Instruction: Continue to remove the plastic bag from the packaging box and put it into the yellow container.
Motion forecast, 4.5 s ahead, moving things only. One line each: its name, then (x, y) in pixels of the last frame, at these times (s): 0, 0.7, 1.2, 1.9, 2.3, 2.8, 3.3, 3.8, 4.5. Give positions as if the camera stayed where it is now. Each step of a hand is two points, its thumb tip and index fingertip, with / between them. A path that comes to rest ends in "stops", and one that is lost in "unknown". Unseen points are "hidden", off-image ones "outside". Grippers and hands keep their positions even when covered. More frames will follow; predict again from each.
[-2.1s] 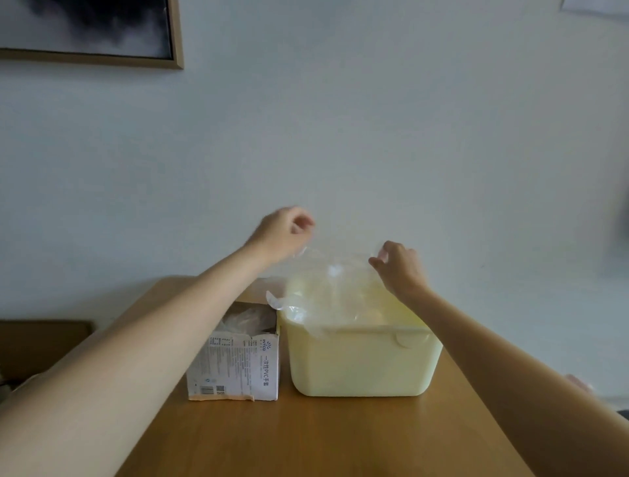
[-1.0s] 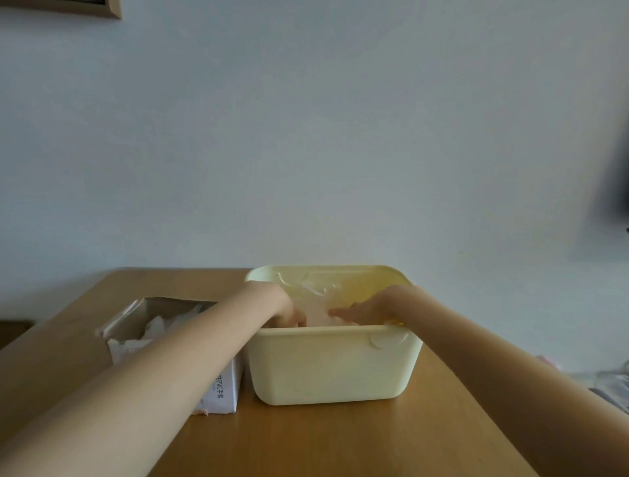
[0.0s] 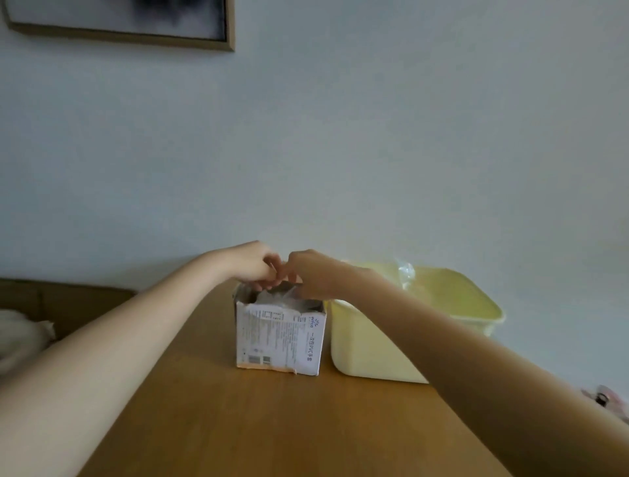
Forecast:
clear plastic bag: (280, 294) (298, 273) (342, 254) (364, 244) (374, 242) (410, 286) (402, 293) (396, 286) (396, 286)
left hand: (273, 280)/(283, 282) (290, 301)/(288, 303) (280, 304)/(282, 299) (362, 206)/(360, 215) (325, 215)/(317, 223) (374, 307)/(391, 279) (361, 310)/(375, 294) (366, 302)/(376, 282) (283, 290)/(296, 288)
right hand: (292, 289)/(274, 285) (325, 244)/(318, 249) (394, 193)/(388, 192) (371, 199)/(368, 219) (421, 237)/(427, 223) (422, 271)/(409, 266) (428, 322)/(415, 299) (436, 315)/(432, 299) (281, 299)/(287, 293)

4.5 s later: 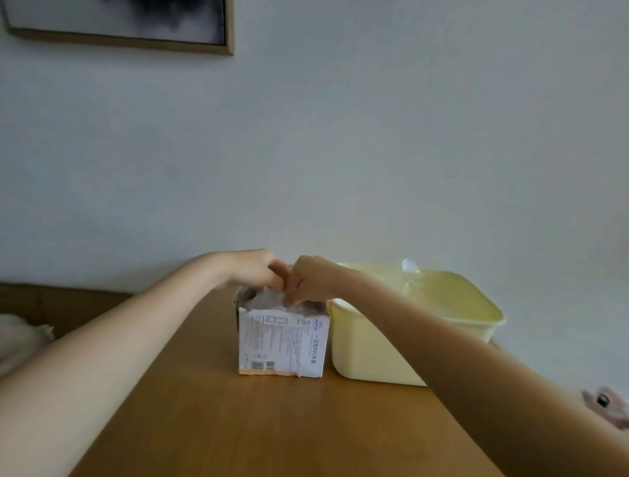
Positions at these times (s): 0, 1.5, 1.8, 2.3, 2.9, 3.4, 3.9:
clear plastic bag: (275, 298) (322, 246) (333, 267) (378, 282) (393, 298) (384, 307) (380, 296)
left hand: (284, 293)/(296, 292) (299, 294)/(295, 289) (342, 237)/(342, 245) (355, 211)/(354, 207) (375, 310)/(386, 282) (362, 317)/(370, 308) (372, 280)/(377, 277)
right hand: (282, 303)/(287, 296) (363, 210)/(359, 209) (355, 212)/(361, 218) (409, 251)/(418, 258) (399, 299)/(387, 276) (398, 326)/(406, 316) (411, 282)/(401, 278)

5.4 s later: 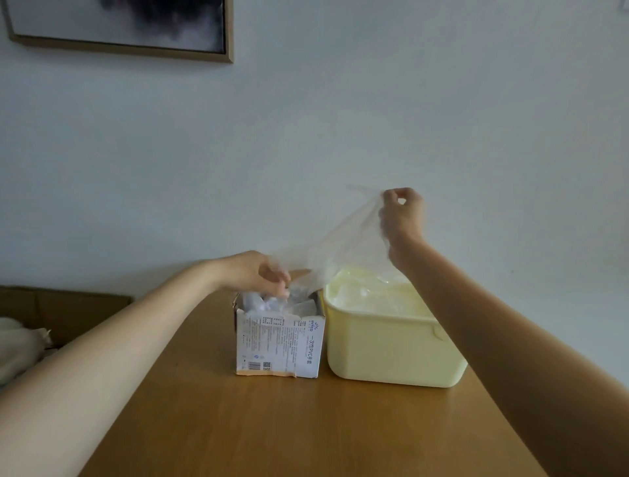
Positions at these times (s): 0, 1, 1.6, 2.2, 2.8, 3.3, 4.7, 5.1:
clear plastic bag: (344, 244) (367, 261) (395, 293) (379, 307) (364, 299) (364, 299) hidden hidden
clear plastic bag: hidden (311, 287) (311, 287) (311, 287) (311, 287) (264, 293) (353, 246) (397, 292)
left hand: (293, 296)/(292, 288) (332, 241)/(329, 242) (357, 316)/(380, 291) (379, 316)/(367, 312) (360, 276)/(363, 266) (279, 274)/(283, 264) (288, 210)/(287, 220) (381, 300)/(379, 276)
right hand: (390, 194)/(383, 195) (431, 252)/(428, 253) (440, 289)/(433, 269) (389, 309)/(409, 317) (394, 297)/(384, 278) (299, 280)/(297, 267) (427, 235)/(421, 237) (440, 268)/(430, 271)

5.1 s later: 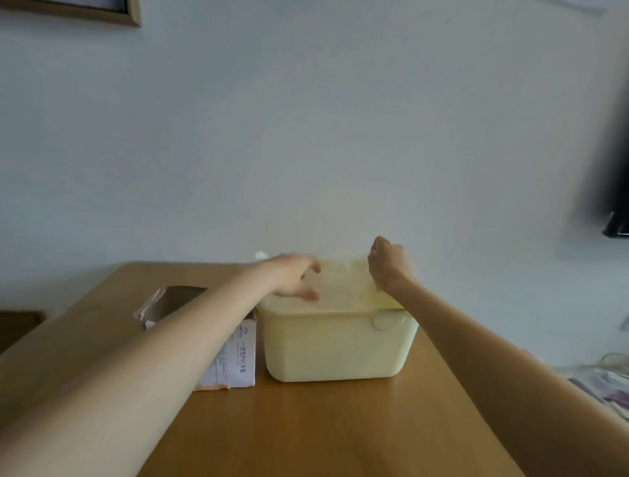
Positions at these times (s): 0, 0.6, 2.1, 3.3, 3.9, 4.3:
clear plastic bag: (334, 285) (333, 291) (311, 290) stops
clear plastic bag: hidden hidden hidden (219, 287) (238, 269) (266, 216)
left hand: (321, 294)/(320, 267) (316, 307)/(317, 288) (210, 311)/(221, 308) (224, 307)/(213, 312) (208, 311)/(199, 310) (219, 308)/(221, 297)
right hand: (381, 255)/(372, 259) (353, 309)/(332, 286) (223, 310)/(227, 300) (237, 262)/(251, 255) (235, 248)/(253, 237) (294, 192)/(288, 189)

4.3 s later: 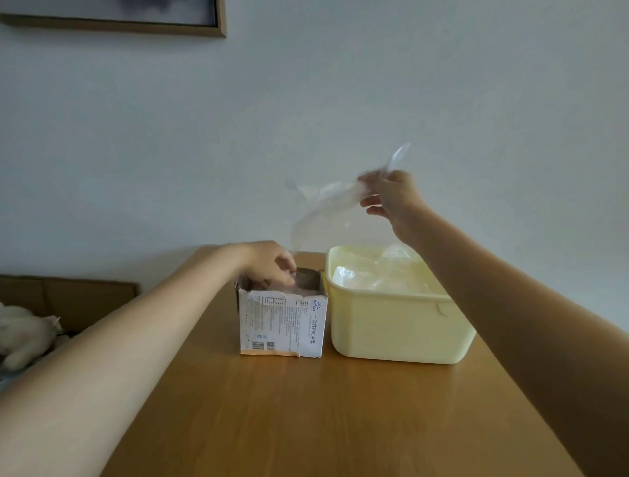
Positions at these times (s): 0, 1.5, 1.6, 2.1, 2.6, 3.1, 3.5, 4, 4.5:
clear plastic bag: (339, 205) (342, 198) (345, 199) (355, 216) (386, 239) (382, 264) (401, 276) (380, 279) (375, 276)
left hand: (295, 284)/(294, 276) (297, 207)/(290, 207) (301, 206)/(295, 206) (307, 226)/(298, 220) (379, 211)/(382, 217) (370, 203)/(369, 196) (366, 292)/(376, 270) (359, 291)/(365, 283) (361, 283)/(370, 280)
right hand: (366, 182)/(362, 180) (383, 226)/(386, 230) (372, 232)/(381, 228) (415, 201)/(413, 187) (374, 181)/(368, 193) (447, 238)/(434, 236) (436, 240)/(438, 230) (403, 299)/(412, 295) (412, 299)/(410, 291)

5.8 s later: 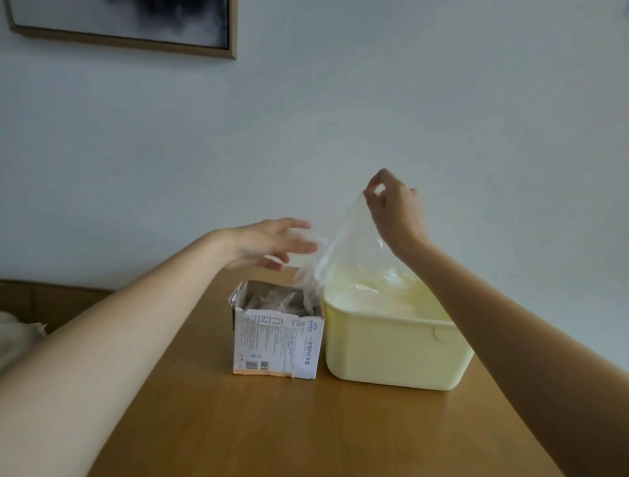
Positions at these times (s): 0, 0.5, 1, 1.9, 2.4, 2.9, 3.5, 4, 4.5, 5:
clear plastic bag: (344, 251) (357, 250) (374, 262) (412, 289) (395, 294) (390, 308) (365, 296) stops
clear plastic bag: hidden hidden hidden hidden hidden (282, 296) (282, 296) (281, 298) (292, 276) (298, 260)
left hand: (315, 247)/(314, 228) (356, 233)/(353, 231) (344, 238)/(334, 239) (380, 297)/(387, 268) (366, 313)/(371, 279) (363, 316)/(367, 308) (331, 246)/(342, 253) (268, 273)/(274, 268) (295, 278)/(292, 293) (295, 244)/(294, 258)
right hand: (368, 189)/(366, 191) (339, 214)/(353, 227) (382, 207)/(385, 210) (434, 267)/(438, 268) (383, 286)/(375, 271) (400, 330)/(395, 317) (365, 261)/(360, 265) (282, 283)/(291, 282) (313, 251)/(308, 255) (302, 243)/(312, 259)

